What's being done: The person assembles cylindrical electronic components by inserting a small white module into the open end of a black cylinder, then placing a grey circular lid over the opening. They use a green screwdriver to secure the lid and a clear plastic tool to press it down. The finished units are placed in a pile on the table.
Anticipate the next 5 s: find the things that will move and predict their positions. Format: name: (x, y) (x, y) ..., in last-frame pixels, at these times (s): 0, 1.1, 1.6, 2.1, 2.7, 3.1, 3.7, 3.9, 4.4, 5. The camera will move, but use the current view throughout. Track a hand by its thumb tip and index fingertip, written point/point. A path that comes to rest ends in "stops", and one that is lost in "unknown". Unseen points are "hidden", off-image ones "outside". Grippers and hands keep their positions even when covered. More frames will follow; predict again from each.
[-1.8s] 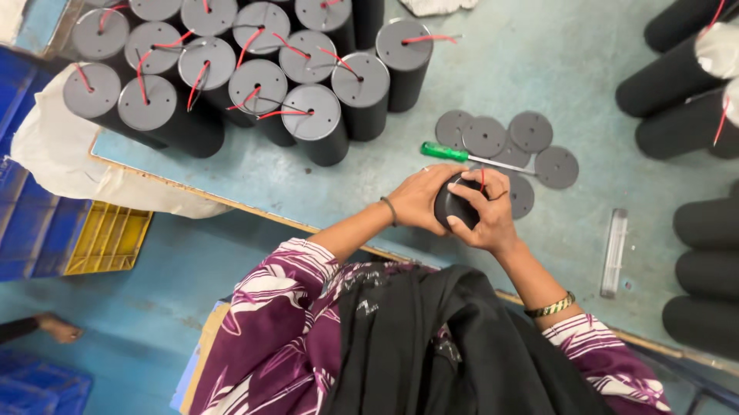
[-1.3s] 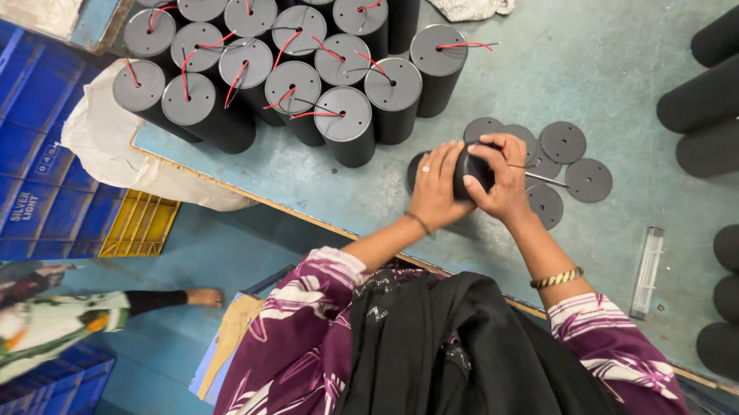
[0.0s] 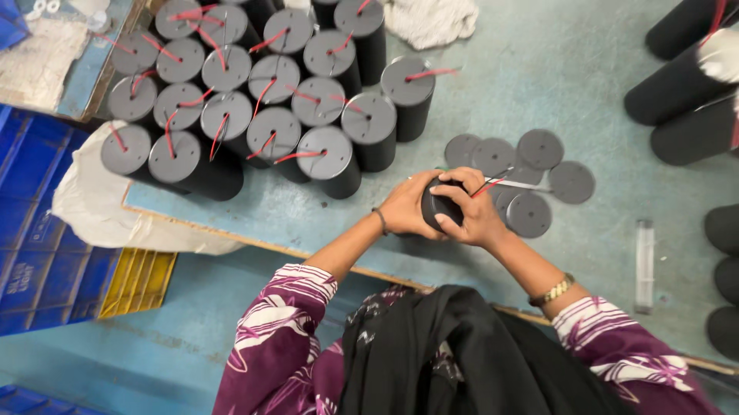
black cylinder with grey lid and wires: (436, 205) (444, 220) (444, 230) (465, 225) (475, 216) (472, 208) (469, 207) (469, 208) stops
clear flat bar tool: (644, 265) (644, 265) (644, 265) (644, 265) (564, 209) (514, 188) (507, 192) (508, 193) (508, 193) (502, 190)
left hand: (440, 234)/(442, 173) (467, 245)/(448, 188) (468, 256)/(457, 201) (463, 257)/(462, 191) (480, 249)/(492, 186) (473, 237)/(490, 174) (473, 232)/(490, 180) (474, 233)/(490, 182) (472, 235)/(488, 180) (469, 234)/(480, 184)
right hand: (436, 217)/(438, 190) (455, 228)/(457, 202) (461, 225)/(468, 208) (628, 224)/(697, 224) (568, 199)/(559, 189) (520, 184)/(510, 177) (515, 191)/(508, 182) (517, 193)/(510, 183) (503, 205)/(509, 184) (502, 204)/(504, 182)

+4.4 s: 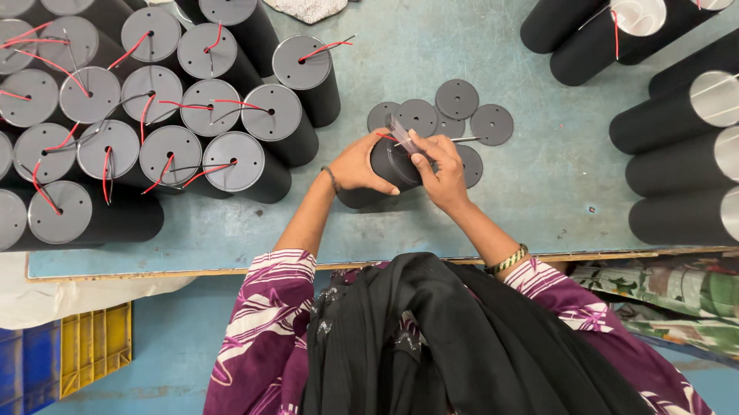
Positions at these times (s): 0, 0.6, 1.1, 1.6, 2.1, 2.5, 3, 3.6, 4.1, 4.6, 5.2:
black cylinder with grey lid and wires: (385, 168) (377, 169) (371, 173) (371, 174) (366, 198) (389, 199) (389, 188) (312, 156) stops
black cylinder with wires: (600, 41) (600, 41) (600, 41) (600, 41) (600, 41) (600, 41) (600, 41) (600, 41) outside (456, 171) (420, 201)
clear flat bar tool: (409, 142) (399, 140) (386, 144) (384, 149) (381, 212) (403, 201) (460, 169) (553, 163) (569, 176) stops
left hand: (392, 193)/(396, 135) (390, 193)/(390, 141) (387, 198)/(384, 144) (394, 200)/(396, 151) (404, 237)/(398, 178) (419, 238)/(410, 186) (415, 218)/(385, 168) (356, 164)/(294, 153) (450, 164)/(447, 154) (439, 189)/(457, 167) (424, 218)/(425, 212)
right hand: (411, 156)/(411, 133) (410, 155)/(405, 133) (402, 160)/(396, 138) (396, 162)/(396, 141) (416, 192)/(418, 187) (430, 215)/(437, 184) (466, 179)/(473, 152) (553, 132)/(569, 120) (630, 6)/outside (469, 205)/(464, 193) (452, 182)/(469, 138)

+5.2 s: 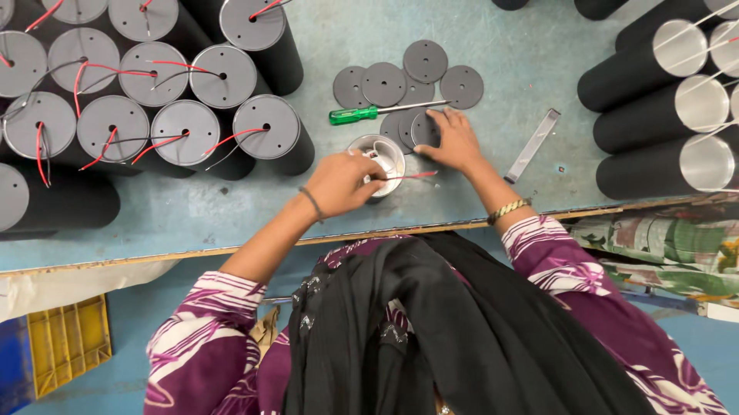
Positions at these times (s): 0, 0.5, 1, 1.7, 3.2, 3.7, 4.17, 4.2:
black cylinder with wires: (375, 168) (369, 167) (369, 167) (354, 167) (376, 160) (369, 165) (387, 168) (389, 164)
grey circular lid: (428, 130) (422, 129) (389, 138) (363, 162) (386, 157) (380, 161) (406, 160) (407, 155)
left hand: (380, 186)/(381, 180) (379, 152)/(383, 151) (373, 144)/(376, 149) (333, 187)/(327, 159) (379, 186)/(363, 129) (376, 187)/(357, 133) (386, 199)/(375, 132) (388, 196)/(379, 127)
right hand: (413, 150)/(427, 103) (441, 130)/(404, 100) (397, 150)/(372, 115) (336, 186)/(319, 145) (371, 182)/(367, 147) (362, 180)/(362, 147) (383, 181)/(380, 149) (383, 182)/(380, 150)

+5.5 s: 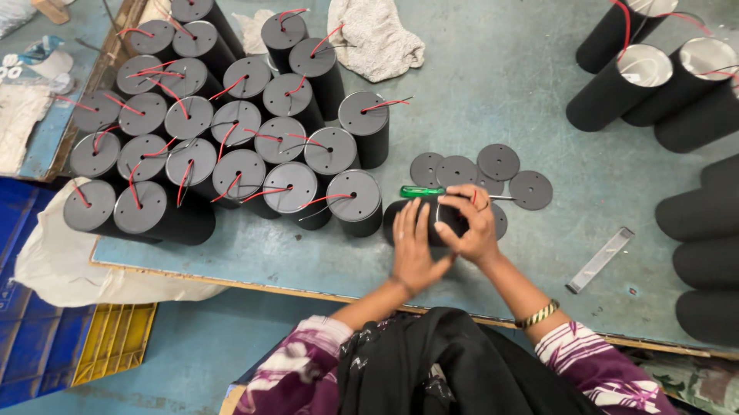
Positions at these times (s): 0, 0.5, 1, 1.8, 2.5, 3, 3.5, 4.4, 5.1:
black cylinder with wires: (425, 222) (429, 236) (418, 228) (424, 230) (442, 238) (441, 237) (436, 242) (423, 256) (425, 256)
grey circular lid: (451, 220) (443, 235) (453, 222) (434, 228) (457, 238) (465, 236) (464, 242) (456, 261) (457, 260)
clear flat bar tool: (600, 259) (600, 259) (600, 259) (591, 264) (513, 213) (478, 212) (468, 219) (471, 257) (472, 250)
left hand: (453, 255)/(424, 208) (429, 263)/(437, 204) (454, 253)/(440, 200) (427, 260)/(417, 203) (444, 271)/(441, 208) (451, 270)/(449, 206) (452, 273)/(452, 210) (443, 288)/(441, 231) (449, 283)/(445, 227)
right hand: (438, 224)/(446, 200) (432, 258)/(430, 230) (454, 223)/(458, 205) (558, 271)/(607, 264) (521, 215)/(508, 200) (482, 230)/(478, 208) (469, 237)/(472, 216) (471, 239)/(485, 222) (466, 262)/(492, 221)

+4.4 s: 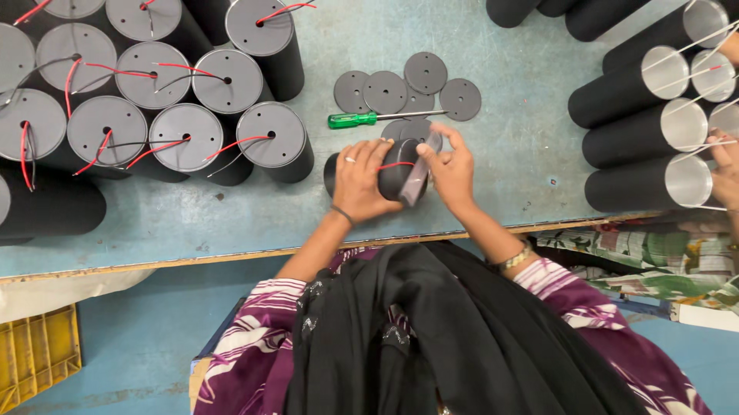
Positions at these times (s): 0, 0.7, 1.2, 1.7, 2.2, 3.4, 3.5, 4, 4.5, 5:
black cylinder with wires: (376, 172) (377, 168) (379, 170) (378, 169) (376, 177) (387, 97) (388, 52) outside (342, 2) (342, 2)
black cylinder with wires: (510, 10) (510, 10) (510, 10) (510, 10) (510, 10) (510, 10) (510, 10) (510, 10) outside (404, 150)
grey circular lid: (412, 169) (412, 164) (406, 167) (403, 165) (415, 175) (394, 89) (395, 42) outside outside outside
clear flat bar tool: (421, 167) (421, 159) (413, 172) (407, 156) (424, 175) (535, 83) (517, 110) (493, 154) stops
left hand: (400, 203)/(389, 142) (406, 196)/(393, 137) (401, 202)/(392, 143) (402, 201)/(383, 152) (411, 199)/(397, 148) (429, 108)/(383, 27) (437, 56)/outside outside outside (405, 125)/(386, 113)
right hand: (421, 147)/(431, 127) (420, 171)/(440, 121) (420, 186)/(421, 168) (414, 179)/(430, 123) (428, 156)/(441, 129) (547, 86)/(545, 87) (538, 101)/(537, 105) outside outside (413, 177)/(405, 167)

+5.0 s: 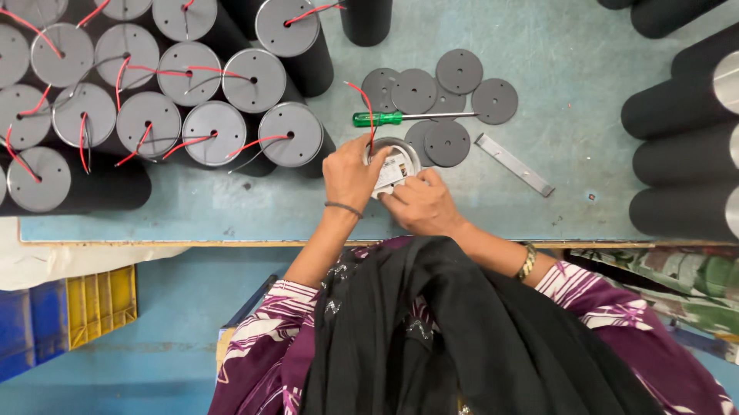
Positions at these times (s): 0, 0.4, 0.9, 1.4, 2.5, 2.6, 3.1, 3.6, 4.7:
black cylinder with wires: (390, 171) (389, 170) (389, 170) (389, 170) (389, 170) (389, 170) (366, 181) (387, 165) (394, 176)
grey circular lid: (447, 143) (447, 143) (438, 137) (450, 105) (404, 129) (392, 147) (378, 158) (398, 155) (399, 169)
left hand: (387, 148)/(370, 135) (377, 143)/(375, 133) (378, 135)/(387, 131) (391, 127)/(397, 132) (341, 143)/(340, 124) (330, 162)/(331, 140) (378, 214)/(350, 155) (389, 195)/(379, 129) (399, 199)/(392, 137)
right hand: (390, 203)/(381, 194) (451, 144)/(452, 149) (426, 161)/(429, 125) (441, 104)/(412, 62) (392, 147)/(380, 106) (362, 160)/(355, 117) (343, 200)/(322, 163) (374, 190)/(363, 150) (389, 193)/(388, 157)

